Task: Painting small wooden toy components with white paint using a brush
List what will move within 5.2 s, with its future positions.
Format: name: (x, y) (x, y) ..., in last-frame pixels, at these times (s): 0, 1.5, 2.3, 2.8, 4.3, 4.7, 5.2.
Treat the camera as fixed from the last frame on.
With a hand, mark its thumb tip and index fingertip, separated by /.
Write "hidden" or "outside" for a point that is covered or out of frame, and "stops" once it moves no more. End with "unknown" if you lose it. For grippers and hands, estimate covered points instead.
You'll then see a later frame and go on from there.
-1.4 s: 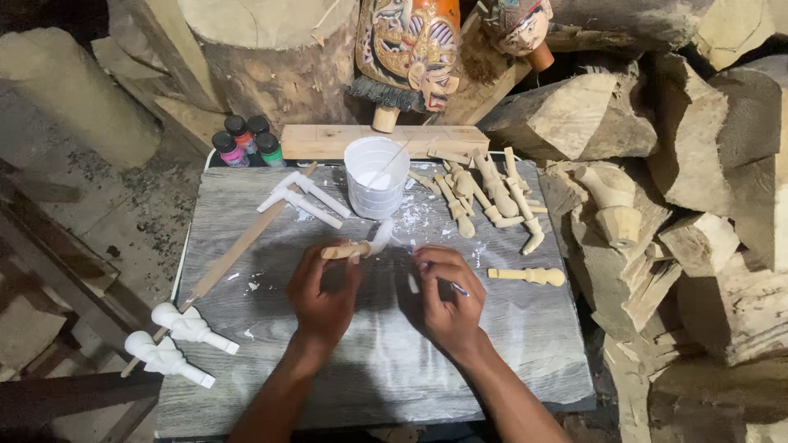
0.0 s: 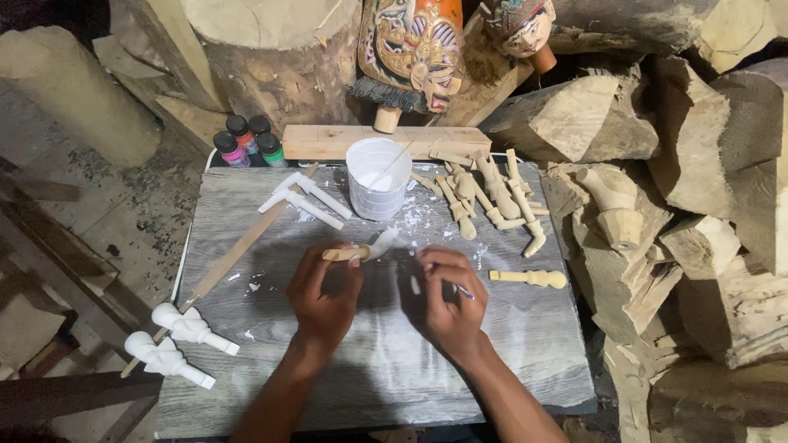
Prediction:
thin blue paintbrush: (437, 269) (446, 268) (436, 274) (441, 271) (419, 291) stops
left hand: (355, 258)/(351, 248) (343, 252)/(337, 240) (344, 253)/(337, 243) (343, 254)/(335, 243) (345, 252)/(326, 248) stops
right hand: (429, 263)/(426, 279) (438, 261)/(437, 277) (424, 270)/(427, 285) (431, 267)/(431, 285) (412, 289)/(412, 301) (419, 280)/(419, 295) (417, 289)/(419, 300)

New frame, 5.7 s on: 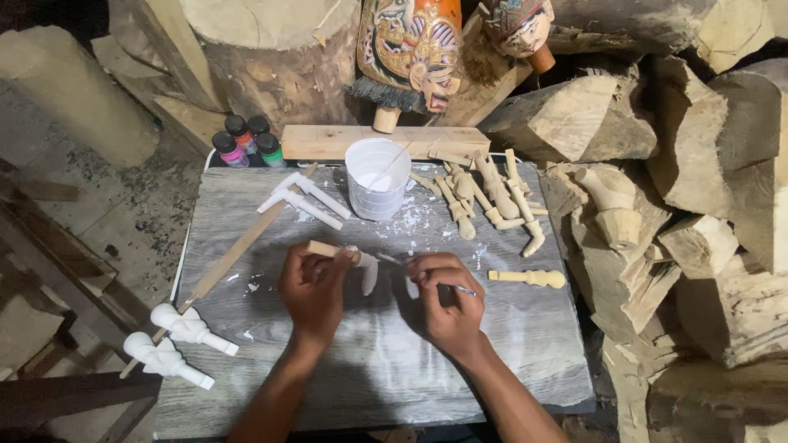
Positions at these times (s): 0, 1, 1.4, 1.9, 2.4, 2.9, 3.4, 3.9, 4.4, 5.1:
bent wooden toy limb with white tip: (351, 256) (352, 261) (355, 264) (355, 267) (355, 273) stops
thin blue paintbrush: (426, 274) (416, 292) (418, 277) (417, 293) (414, 279) (415, 288) stops
left hand: (351, 253)/(331, 248) (355, 255)/(337, 256) stops
right hand: (423, 272)/(425, 287) (407, 287)/(412, 300) (414, 274)/(415, 290) (402, 289)/(410, 302) (411, 278)/(411, 290) (407, 286)/(414, 294) (405, 279)/(407, 292) (405, 285)/(409, 294) stops

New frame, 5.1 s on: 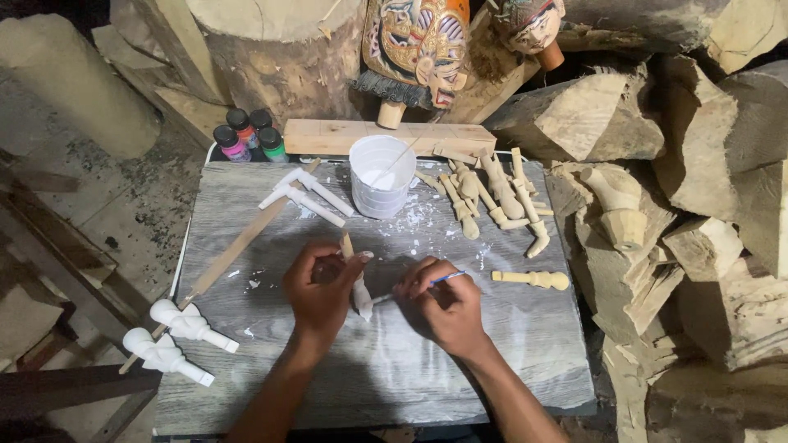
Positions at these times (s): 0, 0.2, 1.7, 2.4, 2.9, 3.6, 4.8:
right hand: (410, 288)/(414, 295) (407, 282)/(407, 292) (410, 294)/(414, 300) (412, 284)/(413, 293) (412, 287)/(415, 294) (409, 284)/(413, 287) (426, 276)/(428, 282)

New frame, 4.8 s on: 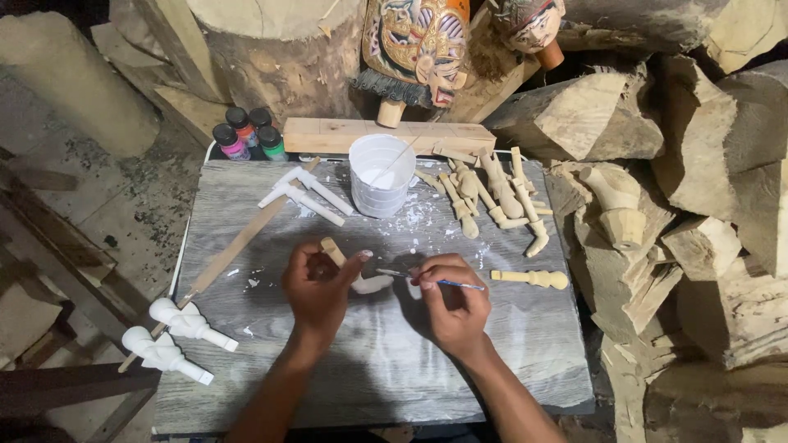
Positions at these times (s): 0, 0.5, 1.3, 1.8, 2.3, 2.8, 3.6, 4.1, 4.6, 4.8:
bent wooden toy limb with white tip: (352, 276) (353, 263) (360, 251) stops
right hand: (425, 275)/(427, 281) (423, 275)/(422, 281) (430, 264)/(425, 270) (408, 279)/(404, 285) (417, 276)/(411, 279) stops

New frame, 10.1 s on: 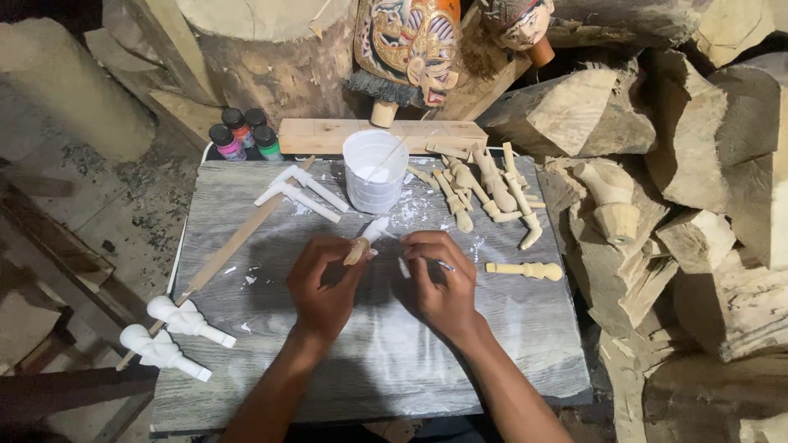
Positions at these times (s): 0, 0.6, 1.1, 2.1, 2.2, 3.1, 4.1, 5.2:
thin blue paintbrush: (419, 251) (421, 258) (419, 261) (414, 265) (415, 264) (425, 259) (426, 260) (436, 261)
left hand: (369, 251)/(359, 250) (369, 251)/(359, 249) (367, 250)/(357, 249) (356, 247)/(342, 245) (358, 245)/(342, 248) (348, 242)/(334, 242) (355, 244)/(343, 239) (359, 245)/(346, 238)
right hand: (414, 252)/(406, 256) (412, 256)/(404, 264) (406, 254)/(401, 268) (402, 262)/(396, 274) (408, 262)/(399, 272) (419, 255)/(415, 268) (420, 259)/(413, 273) (424, 253)/(422, 269)

